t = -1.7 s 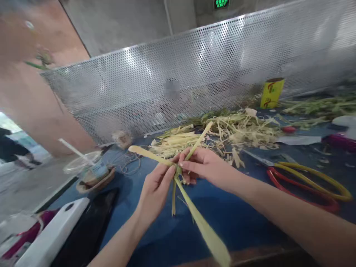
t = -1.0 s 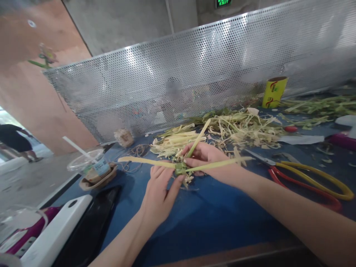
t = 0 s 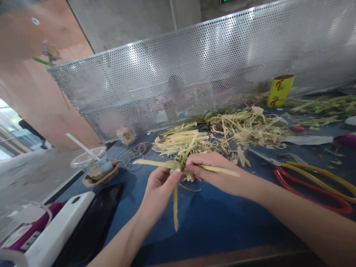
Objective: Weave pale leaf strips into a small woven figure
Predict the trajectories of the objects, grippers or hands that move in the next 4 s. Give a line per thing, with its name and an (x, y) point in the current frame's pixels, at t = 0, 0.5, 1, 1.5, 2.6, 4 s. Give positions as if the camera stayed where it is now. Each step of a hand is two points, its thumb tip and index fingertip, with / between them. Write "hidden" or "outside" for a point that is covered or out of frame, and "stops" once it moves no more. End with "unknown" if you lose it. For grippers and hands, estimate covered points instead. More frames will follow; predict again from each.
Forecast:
woven pale leaf strip figure: (179, 166) (176, 170) (179, 164) (181, 168) (190, 162) (182, 172)
left hand: (183, 169)/(184, 169) (174, 160)/(182, 169) (170, 163)/(176, 153) (168, 166)/(163, 143) (181, 170)/(171, 145) (193, 170)/(188, 172)
right hand: (189, 167)/(201, 180) (196, 169)/(196, 168) (181, 170)/(175, 162) (182, 174)/(179, 173) (187, 163)/(195, 167) (195, 172)/(199, 179)

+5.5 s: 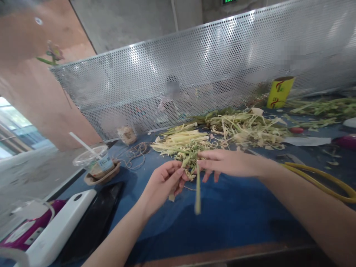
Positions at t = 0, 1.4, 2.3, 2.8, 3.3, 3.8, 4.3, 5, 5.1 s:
woven pale leaf strip figure: (185, 166) (187, 170) (187, 173) (186, 173) (186, 172) (186, 170) (186, 171) (182, 166) (184, 167)
left hand: (190, 167)/(188, 170) (192, 171)/(184, 176) (187, 167)/(192, 174) (192, 176)/(190, 168) (187, 175)/(186, 168) (192, 175)/(191, 164) (188, 168)/(192, 168) (185, 165)/(184, 167) (187, 167)/(187, 168)
right hand: (199, 164)/(193, 166) (193, 170)/(188, 161) (199, 169)/(193, 167) (200, 170)/(200, 170) (201, 168)/(198, 176) (199, 169)/(193, 173) (200, 169)/(198, 176) (203, 162)/(195, 163) (198, 166)/(195, 164)

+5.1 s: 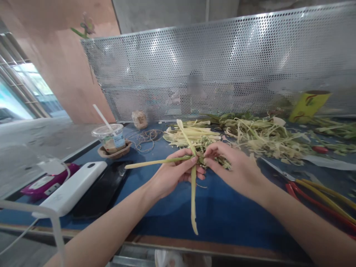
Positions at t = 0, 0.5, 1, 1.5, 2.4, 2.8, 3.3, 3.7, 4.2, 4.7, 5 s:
woven pale leaf strip figure: (198, 158) (199, 167) (205, 171) (208, 168) (211, 169) (208, 162) (211, 165) (211, 163) (211, 158) (207, 155) (204, 158)
left hand: (201, 157)/(200, 159) (209, 171)/(200, 171) (208, 163)/(204, 172) (209, 164)/(208, 170) (209, 172)/(201, 162) (208, 167)/(193, 157) (205, 168)/(190, 158) (209, 168)/(206, 153) (199, 157)/(208, 156) (193, 152)/(202, 154) (214, 174)/(203, 155)
right hand: (211, 159)/(210, 157) (211, 166)/(209, 173) (207, 164)/(203, 165) (208, 154)/(209, 161) (214, 174)/(193, 150) (206, 174)/(202, 162) (208, 169)/(208, 162) (204, 170)/(211, 165) (206, 163)/(212, 172) (211, 157)/(209, 166) (202, 165)/(204, 167)

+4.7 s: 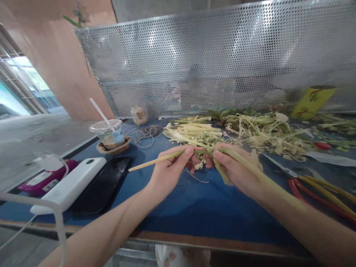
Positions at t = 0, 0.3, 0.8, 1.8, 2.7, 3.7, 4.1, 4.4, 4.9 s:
woven pale leaf strip figure: (209, 151) (206, 154) (210, 158) (202, 160) (203, 163) (200, 156) (199, 155) (202, 157) (197, 157)
left hand: (194, 148)/(203, 150) (216, 170)/(205, 151) (214, 180)/(210, 152) (206, 158)/(207, 158) (208, 161)/(202, 164) (206, 159)/(201, 158) (201, 154)/(200, 151) (206, 162)/(205, 157) (200, 157)/(198, 155)
right hand: (212, 153)/(211, 162) (204, 161)/(206, 163) (205, 164)/(212, 167) (212, 165)/(209, 169) (212, 162)/(214, 173) (206, 164)/(201, 166) (210, 154)/(204, 156) (206, 153)/(213, 152) (211, 162)/(201, 159)

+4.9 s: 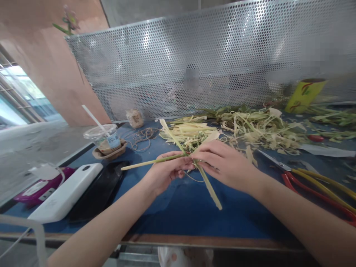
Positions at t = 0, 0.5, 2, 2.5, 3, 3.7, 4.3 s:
woven pale leaf strip figure: (191, 157) (193, 159) (197, 162) (198, 168) (199, 166) (197, 160) (195, 163)
left hand: (193, 158)/(192, 155) (195, 163)/(197, 160) (197, 167)/(201, 170) (202, 168)/(198, 171) (199, 165)/(200, 169) (200, 159)/(200, 167) (201, 165)/(196, 174)
right hand: (204, 162)/(195, 160) (206, 163)/(198, 162) (198, 163)/(208, 166) (201, 162)/(205, 159) (209, 149)/(209, 153) (204, 157)/(201, 158) (203, 162)/(200, 162)

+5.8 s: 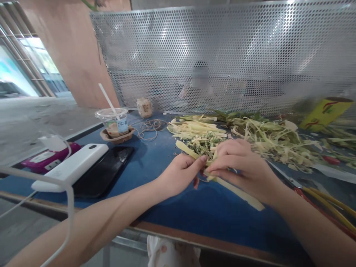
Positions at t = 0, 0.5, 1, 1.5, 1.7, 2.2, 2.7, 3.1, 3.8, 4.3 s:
woven pale leaf strip figure: (208, 167) (213, 168) (214, 167) (214, 168) (213, 169) (214, 160) (213, 165) (223, 141) (220, 152) (210, 155)
left hand: (209, 157)/(203, 183) (215, 166)/(211, 182) (216, 181)/(214, 174) (218, 185)/(215, 177) (221, 187)/(213, 181) (216, 171)/(210, 175) (215, 183)/(201, 138) (216, 180)/(197, 136) (202, 145)/(208, 142) (208, 147)/(210, 146)
right hand: (215, 171)/(211, 171) (219, 159)/(218, 162) (221, 162)/(214, 158) (217, 166)/(216, 157) (213, 171)/(212, 158) (228, 165)/(231, 119) (215, 183)/(207, 179) (218, 150)/(212, 144) (212, 156)/(210, 156) (216, 145)/(205, 165)

